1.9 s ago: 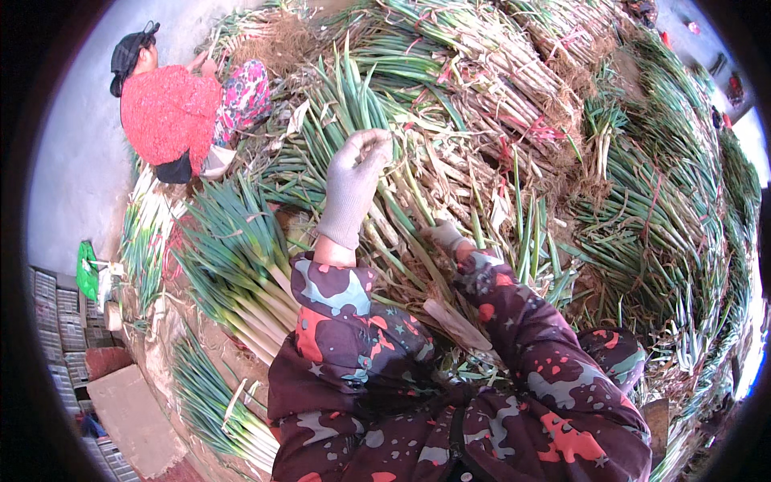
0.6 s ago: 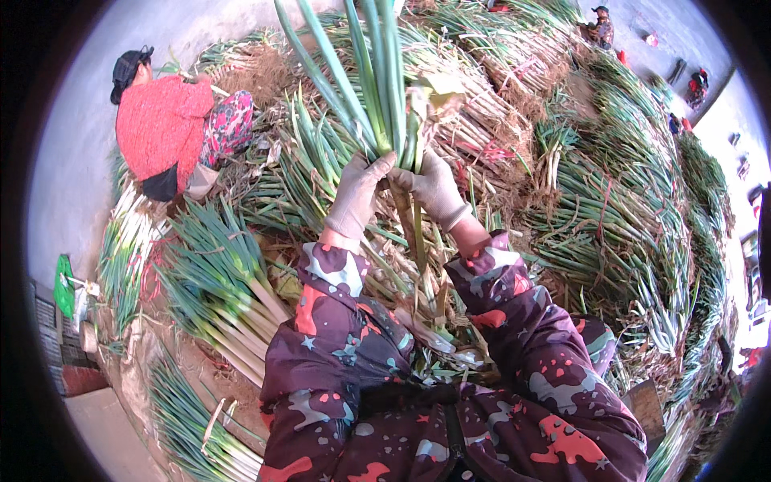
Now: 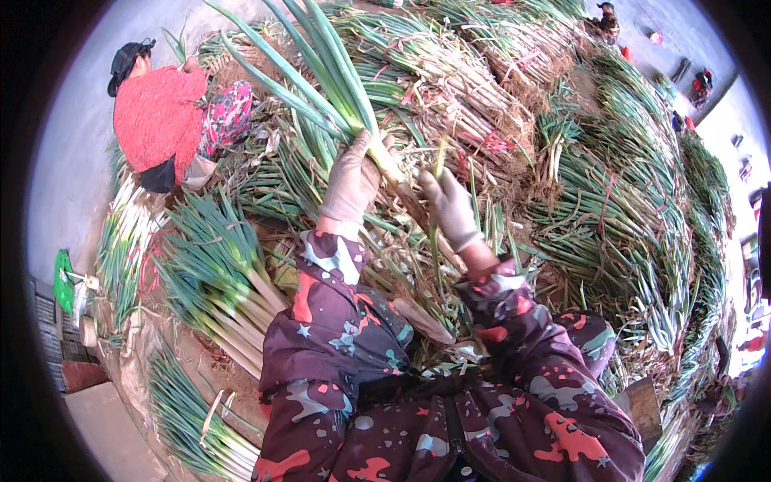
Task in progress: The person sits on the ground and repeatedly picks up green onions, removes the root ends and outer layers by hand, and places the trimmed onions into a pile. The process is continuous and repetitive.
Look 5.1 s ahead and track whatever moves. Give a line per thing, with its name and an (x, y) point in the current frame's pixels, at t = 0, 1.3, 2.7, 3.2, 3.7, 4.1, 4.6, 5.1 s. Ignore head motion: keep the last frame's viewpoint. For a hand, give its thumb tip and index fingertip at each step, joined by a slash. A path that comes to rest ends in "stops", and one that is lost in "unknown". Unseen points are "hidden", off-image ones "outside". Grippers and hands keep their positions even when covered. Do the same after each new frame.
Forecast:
large green onion with thick white stalk: (381, 159) (371, 169) (330, 183) (370, 207) (314, 209) (187, 313) (244, 305) hidden
left hand: (363, 133)/(371, 127) (344, 131)/(360, 125) (285, 132)/(304, 128) (338, 142)/(346, 152) (278, 150)/(290, 154) (193, 309)/(193, 302) (258, 315)/(236, 310) (271, 319)/(258, 310)
right hand: (423, 177)/(425, 180) (449, 295)/(452, 289) (440, 317)/(417, 311) (460, 281)/(431, 305) (539, 296)/(529, 303) (441, 277)/(443, 267) (418, 264)/(420, 258) (402, 248)/(411, 229)

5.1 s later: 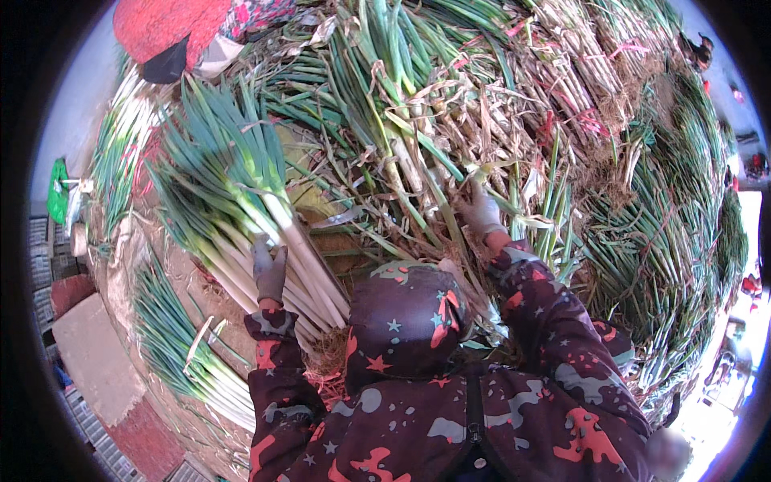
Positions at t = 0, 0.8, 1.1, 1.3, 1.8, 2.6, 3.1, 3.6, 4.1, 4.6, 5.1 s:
green onion with long straight stalk: (443, 163) (476, 159) (549, 187) (549, 179) (588, 150) (474, 98) (517, 128) (447, 113) (546, 71) (531, 133) (441, 149)
left hand: (282, 249)/(267, 237) (211, 165)/(211, 167) (445, 149)/(442, 137) (512, 90)/(525, 106) (590, 140)/(588, 134) (435, 33)/(472, 42) (489, 59)/(508, 68) (389, 38)/(439, 40) (571, 191)/(568, 204) (532, 90)/(534, 98) (403, 43)/(414, 53)
right hand: (457, 198)/(472, 179) (525, 251)/(514, 234) (575, 320)/(572, 273) (553, 332)/(552, 297) (578, 167)/(587, 155) (502, 259)/(511, 226) (533, 174)/(544, 163) (510, 271)/(518, 237) (554, 233)/(571, 210) (540, 234)/(558, 195) (519, 328)/(514, 323)

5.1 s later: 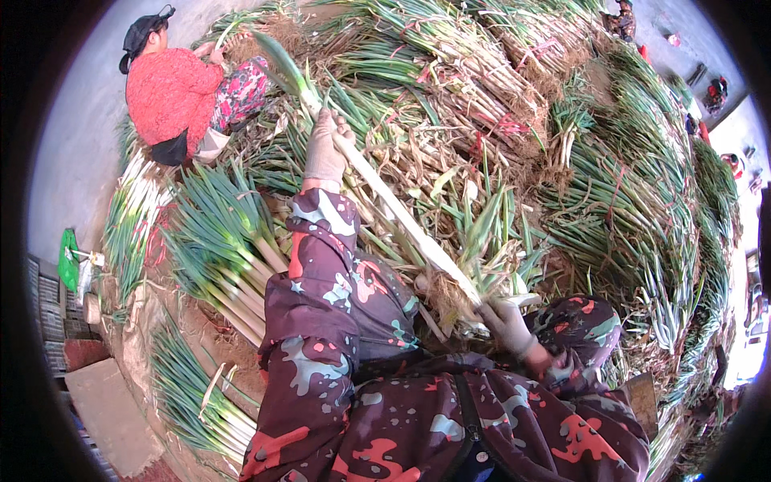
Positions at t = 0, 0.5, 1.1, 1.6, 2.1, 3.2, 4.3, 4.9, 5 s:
green onion with long straight stalk: (364, 169) (391, 147) (367, 171) (232, 273) (212, 404) hidden hidden hidden hidden
left hand: (329, 109)/(338, 113) (359, 101)/(369, 103) (311, 128)/(319, 130) (183, 219)/(195, 202) (173, 368)/(165, 365) (335, 124)/(335, 120) (355, 108)/(366, 107) (323, 113)/(341, 110) (335, 113)/(350, 111)
right hand: (480, 305)/(478, 304) (456, 252)/(450, 238) (494, 334)/(485, 320) (530, 263)/(525, 251) (461, 257)/(464, 248) (403, 193)/(403, 198) (419, 189)/(419, 177) (441, 246)/(448, 227) (438, 248)/(444, 232)

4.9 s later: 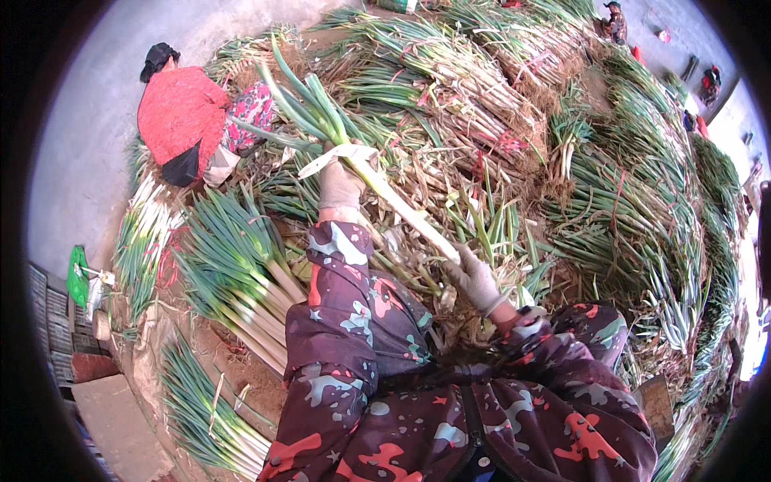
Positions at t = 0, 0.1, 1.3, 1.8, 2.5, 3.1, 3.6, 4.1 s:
green onion with slightly bent stalk: (371, 178) (370, 180) (380, 176) (349, 188) (230, 343) hidden hidden hidden
thick green onion with compact leaves: (360, 222) (360, 222) (360, 222) (360, 222) (360, 222) (360, 222) (366, 227) (377, 169)
left hand: (325, 142)/(342, 138) (336, 141)/(350, 139) (357, 134)/(366, 141) (319, 153)/(321, 161) (219, 326)/(220, 317) (201, 311)/(190, 299) (356, 150)/(355, 143) (346, 153)/(355, 150)
right hand: (445, 265)/(451, 246) (442, 267)/(447, 251) (432, 246)/(426, 241) (547, 337)/(541, 348) (491, 287)/(488, 270) (421, 262)/(423, 254) (387, 259)/(397, 253) (434, 250)/(436, 234)

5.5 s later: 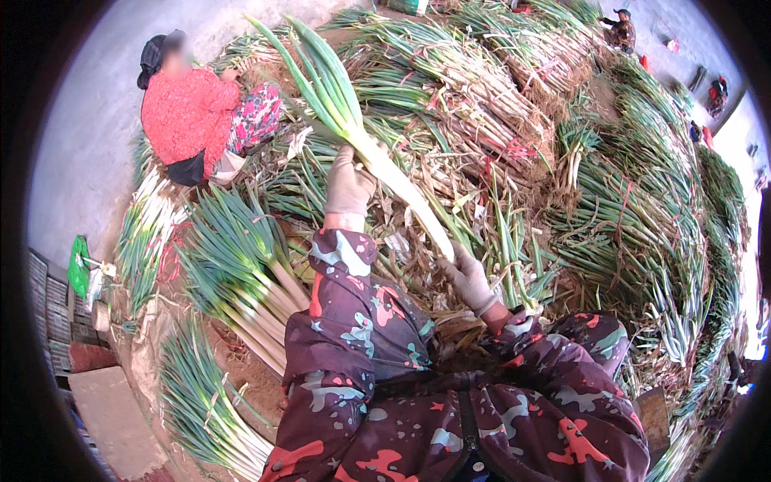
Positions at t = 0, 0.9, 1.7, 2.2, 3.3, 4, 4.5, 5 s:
thick green onion with compact leaves: (376, 161) (382, 171) (392, 179) (381, 196) (202, 374) hidden hidden hidden
slender green onion with curved stalk: hidden hidden hidden hidden hidden (371, 257) (378, 229) (374, 184)
left hand: (347, 139)/(361, 133) (347, 140)/(371, 141) (364, 138)/(377, 146) (362, 151)/(366, 157) (196, 375)/(194, 371) (357, 156)/(354, 148) (338, 167)/(339, 163) (361, 156)/(373, 156)
right hand: (439, 263)/(443, 240) (430, 214)/(424, 199) (464, 282)/(458, 286) (497, 336)/(489, 341) (517, 229)/(517, 214) (389, 289)/(403, 279) (406, 267)/(407, 266) (409, 264)/(410, 244)

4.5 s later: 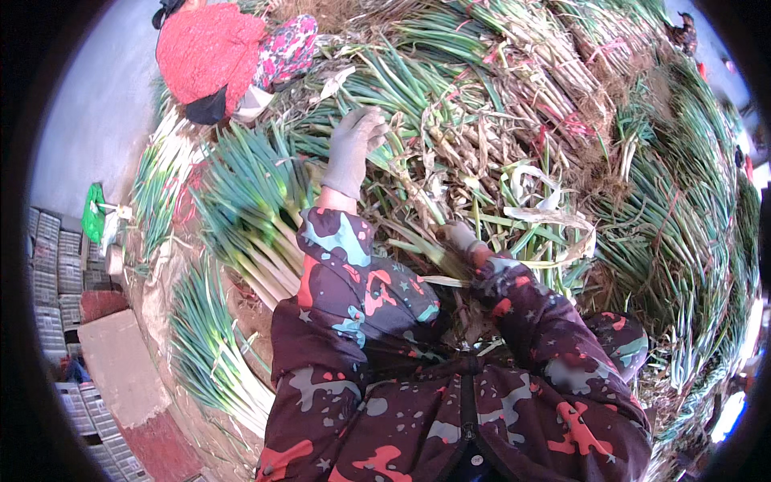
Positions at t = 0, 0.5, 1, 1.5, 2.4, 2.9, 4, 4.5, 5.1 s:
slender green onion with curved stalk: (410, 187) (413, 141) (431, 128) (377, 134) (474, 47) (427, 114) (433, 117) (447, 136) (385, 157)
left hand: (373, 117)/(374, 113) (402, 108)/(416, 110) (423, 99)/(434, 95) (344, 91)/(363, 93) (487, 169)/(476, 171) (424, 94)/(443, 102) (434, 102)/(443, 106) (432, 100)/(451, 100) (308, 87)/(340, 93)
right hand: (436, 231)/(437, 230) (443, 236)/(446, 213) (440, 111)/(441, 104) (534, 190)/(521, 174) (509, 180)/(517, 160) (482, 182)/(469, 162) (465, 179)/(477, 165) (463, 232)/(463, 225) (522, 252)/(530, 248)

